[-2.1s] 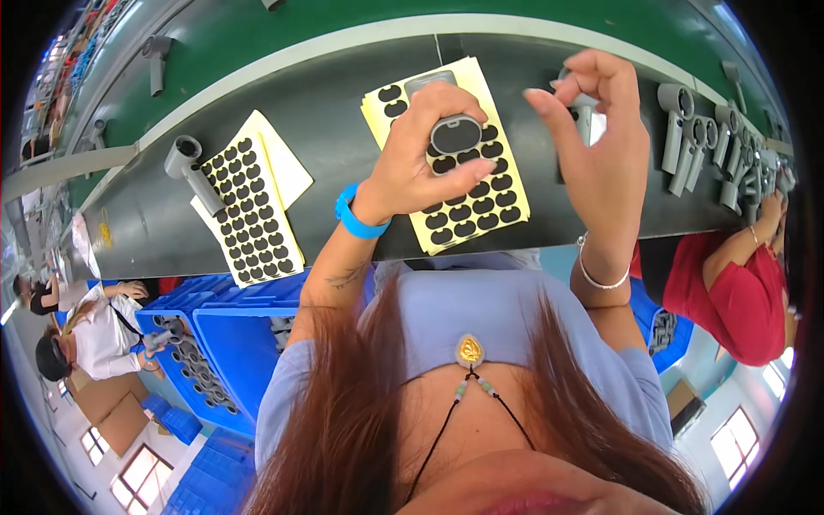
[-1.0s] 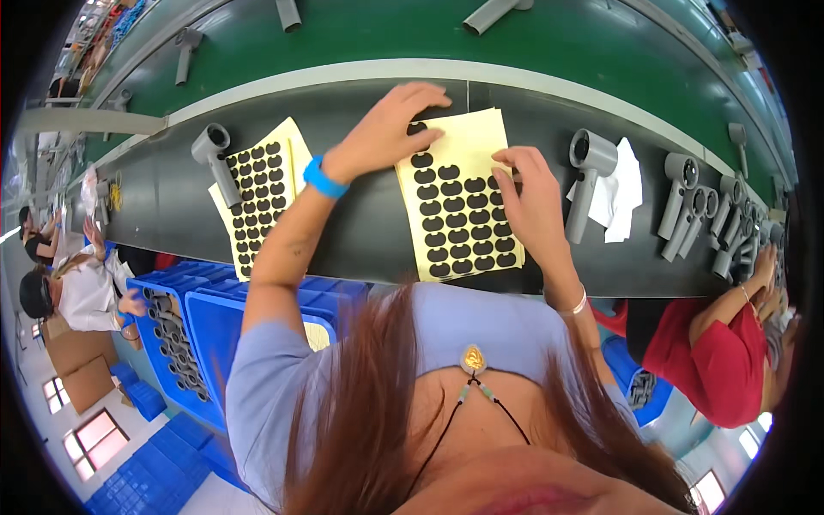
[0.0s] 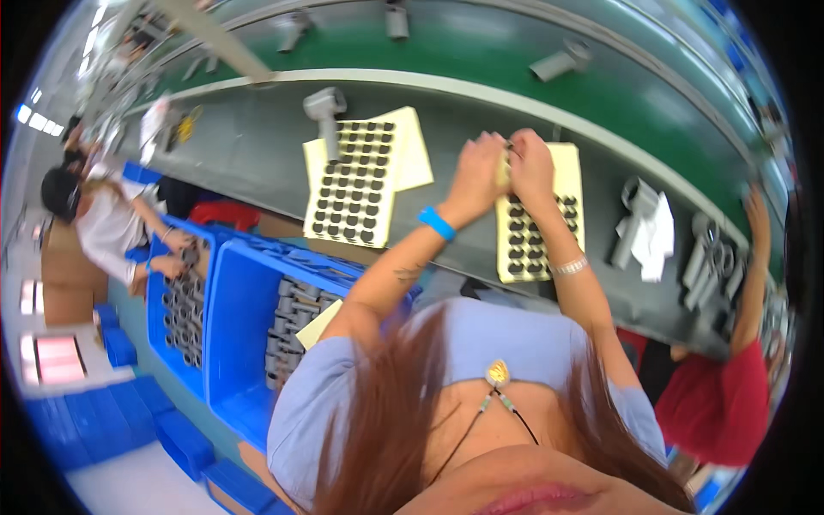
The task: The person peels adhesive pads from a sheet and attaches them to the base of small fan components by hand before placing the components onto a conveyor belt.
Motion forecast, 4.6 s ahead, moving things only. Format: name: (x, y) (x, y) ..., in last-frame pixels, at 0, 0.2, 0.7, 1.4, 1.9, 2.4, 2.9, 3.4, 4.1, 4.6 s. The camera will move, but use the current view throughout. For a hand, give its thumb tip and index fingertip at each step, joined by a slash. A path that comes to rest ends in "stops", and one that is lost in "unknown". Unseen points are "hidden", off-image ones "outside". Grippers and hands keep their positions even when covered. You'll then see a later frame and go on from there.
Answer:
gray handheld fan body: (633, 219) (633, 219) (633, 219) (621, 189) (614, 189) (621, 194) (622, 194) (622, 194) (620, 187) (600, 63)
black oval adhesive pad: (511, 146) (511, 146) (578, 196) (660, 280) (643, 204) (646, 206) (647, 207) (645, 210) (639, 207) hidden
left hand: (513, 185)/(501, 139) (508, 184)/(495, 137) (504, 189)/(497, 144) (623, 232)/(643, 237) (621, 208)/(641, 186) (634, 222)/(645, 189) (639, 221)/(647, 190) (635, 222)/(647, 194) (635, 215)/(647, 191) (613, 105)/(612, 98)
right hand: (514, 151)/(517, 142) (512, 150)/(518, 140) (512, 152)/(517, 142) (663, 287)/(668, 283) (652, 212)/(669, 202) (656, 213)/(674, 205) (655, 216)/(675, 209) (656, 216)/(675, 211) (656, 210)/(686, 206) (650, 210)/(661, 207)

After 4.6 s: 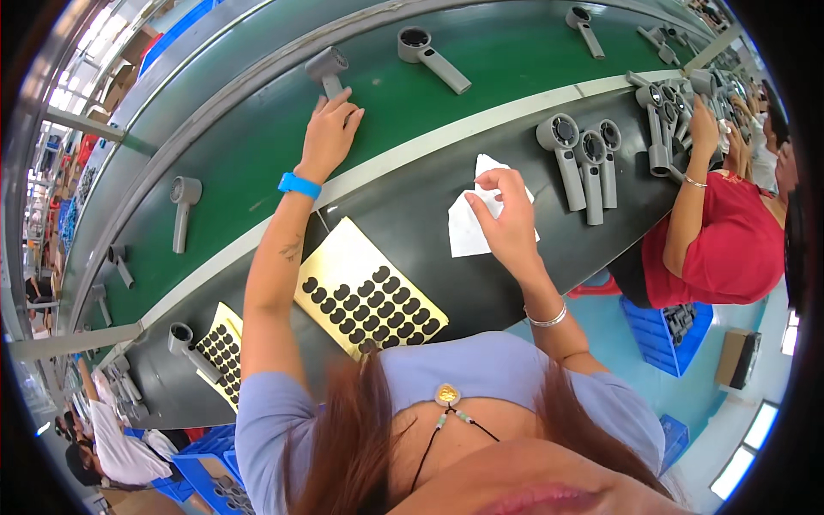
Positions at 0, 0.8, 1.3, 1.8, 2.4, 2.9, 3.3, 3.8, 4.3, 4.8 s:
gray handheld fan body: (431, 58) (346, 160) (266, 291) (302, 291) (327, 273) (303, 301) (315, 306) stops
yellow sheet of black adhesive pads: (367, 294) (359, 295) (402, 298) (401, 305) stops
black oval adhesive pad: (310, 285) (310, 285) (310, 285) (310, 285) (326, 289) (345, 295) (353, 313) (355, 310) (353, 308) (361, 303)
left hand: (363, 112)/(358, 104) (312, 124)/(285, 87) (289, 287)/(244, 260) (332, 291)/(296, 272) (361, 280)/(337, 254) (328, 302)/(315, 290) (349, 318)/(335, 288) (356, 324)/(340, 289) stops
right hand: (471, 196)/(484, 180) (354, 333)/(324, 313) (377, 273)/(371, 249) (387, 237)/(390, 231) (363, 233)/(363, 229) (347, 298)/(350, 264) (356, 315)/(356, 286) stops

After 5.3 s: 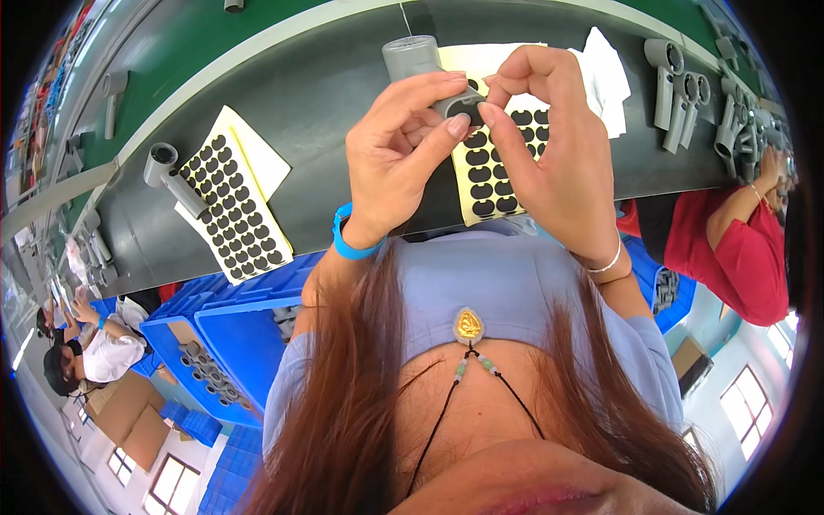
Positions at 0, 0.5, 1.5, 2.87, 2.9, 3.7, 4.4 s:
gray handheld fan body: (431, 80) (434, 75) hidden outside stops
gray handheld fan body: hidden hidden hidden outside (521, 5) (425, 86) (407, 85)
black oval adhesive pad: hidden hidden (464, 86) outside outside (493, 103) (457, 109)
left hand: (461, 126)/(460, 84) (464, 125)/(466, 83) outside (484, 69)/(480, 22) (493, 72)/(481, 15) (439, 106)/(424, 56) (437, 133)/(412, 82)
right hand: (493, 114)/(508, 72) (496, 108)/(518, 57) (482, 93)/(485, 81) outside outside (516, 101)/(542, 59) (489, 109)/(512, 58)

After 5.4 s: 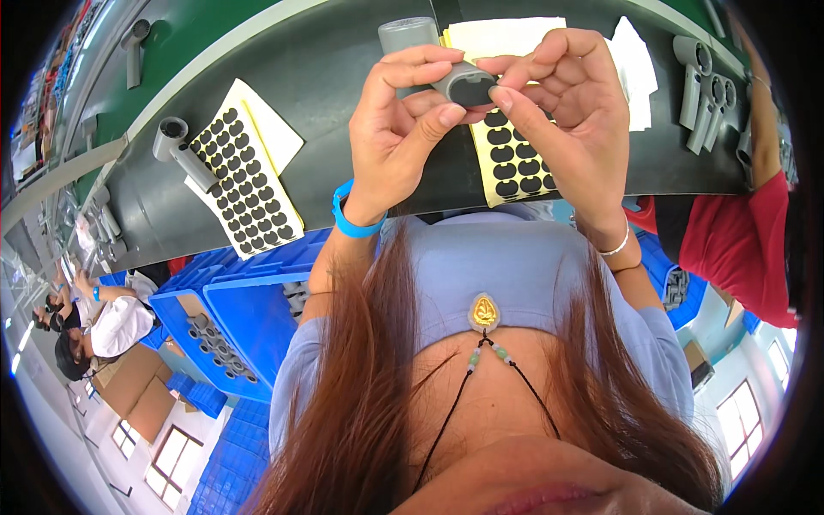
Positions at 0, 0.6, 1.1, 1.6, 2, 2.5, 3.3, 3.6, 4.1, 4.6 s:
gray handheld fan body: (431, 62) (435, 61) (435, 60) (433, 67) (419, 30) outside outside stops
gray handheld fan body: hidden hidden hidden hidden hidden hidden hidden hidden outside (424, 90)
black oval adhesive pad: (472, 90) (474, 92) (474, 93) (473, 100) (446, 65) outside hidden hidden hidden hidden
left hand: (455, 108)/(443, 67) (458, 111)/(448, 71) (458, 107)/(448, 70) (458, 111)/(450, 75) (445, 75)/(435, 44) outside (476, 60)/(494, 53) (477, 58)/(498, 52) (466, 41)/(476, 12) (464, 84)/(446, 38)
right hand: (503, 93)/(532, 55) (502, 94)/(529, 57) (502, 91)/(522, 55) (497, 96)/(518, 55) (509, 68)/(534, 32) (548, 44)/(560, 34) (511, 76)/(517, 72) outside outside (509, 48)/outside

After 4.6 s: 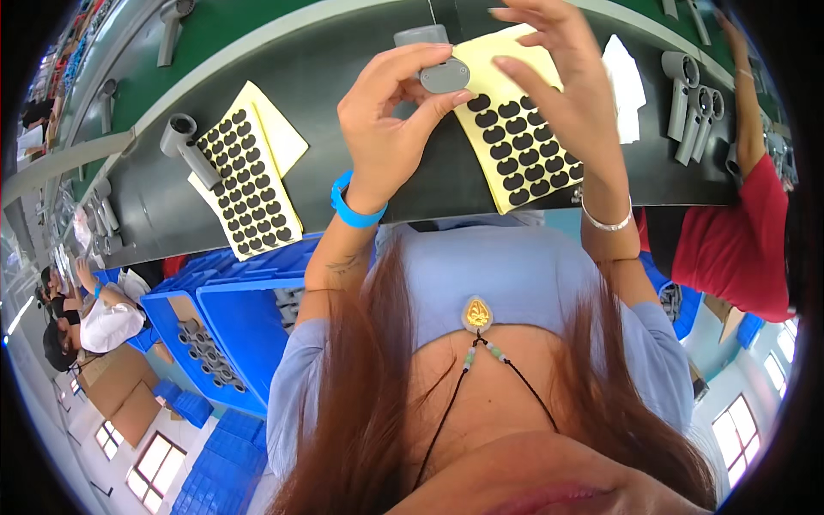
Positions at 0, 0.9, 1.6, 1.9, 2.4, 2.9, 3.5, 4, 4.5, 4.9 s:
gray handheld fan body: (433, 59) (469, 53) (475, 57) (473, 58) (487, 60) (493, 65) (480, 70) (478, 70) (402, 44) outside
black oval adhesive pad: hidden (485, 98) (485, 101) (485, 103) (491, 104) (490, 109) (485, 108) (485, 111) (441, 90) hidden
left hand: (464, 93)/(450, 50) (469, 120)/(474, 76) (465, 121)/(472, 75) (466, 120)/(471, 76) (467, 119)/(475, 79) (463, 119)/(477, 84) (468, 116)/(477, 85) (467, 118)/(476, 89) (453, 98)/(437, 67) (449, 66)/(438, 14)
right hand: (505, 61)/(510, 2) (539, 121)/(596, 97) (530, 128)/(586, 107) (530, 130)/(586, 106) (537, 143)/(597, 131) (524, 125)/(576, 94) (513, 107)/(549, 68) (509, 107)/(537, 67) (457, 84)/(415, 49) outside

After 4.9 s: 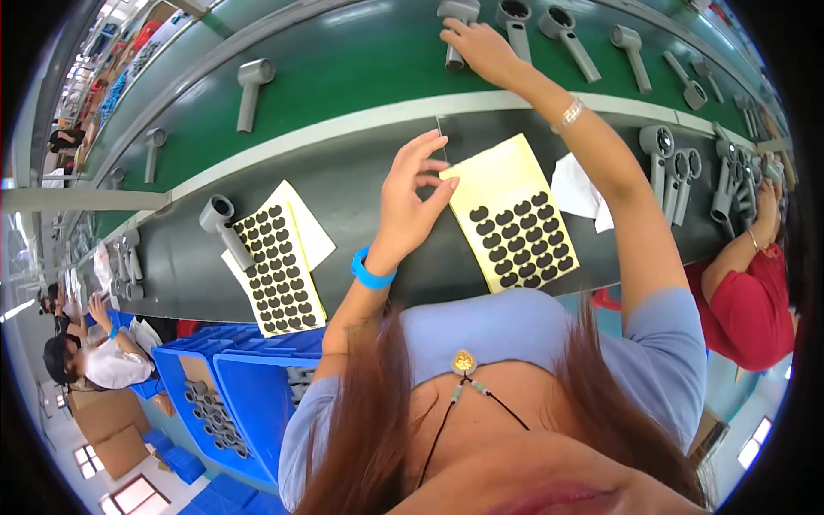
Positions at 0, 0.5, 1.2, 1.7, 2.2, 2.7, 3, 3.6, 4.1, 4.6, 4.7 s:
gray handheld fan body: (456, 28) (436, 32) (404, 39) stops
gray handheld fan body: (516, 28) (516, 28) (516, 28) (459, 26) (475, 69) (485, 188) (497, 185) (500, 178) (501, 180) stops
black oval adhesive pad: hidden hidden hidden hidden (677, 41) (509, 208) (506, 210) stops
left hand: (450, 181)/(441, 135) (464, 190)/(475, 172) (470, 177)/(475, 160) (465, 66)/(430, 42) (467, 91)/(459, 59) (474, 205)/(497, 179) (492, 223)/(499, 181) (498, 223)/(506, 181) stops
right hand: (464, 45)/(445, 35) (495, 199)/(495, 192) (609, 205)/(623, 167) unknown

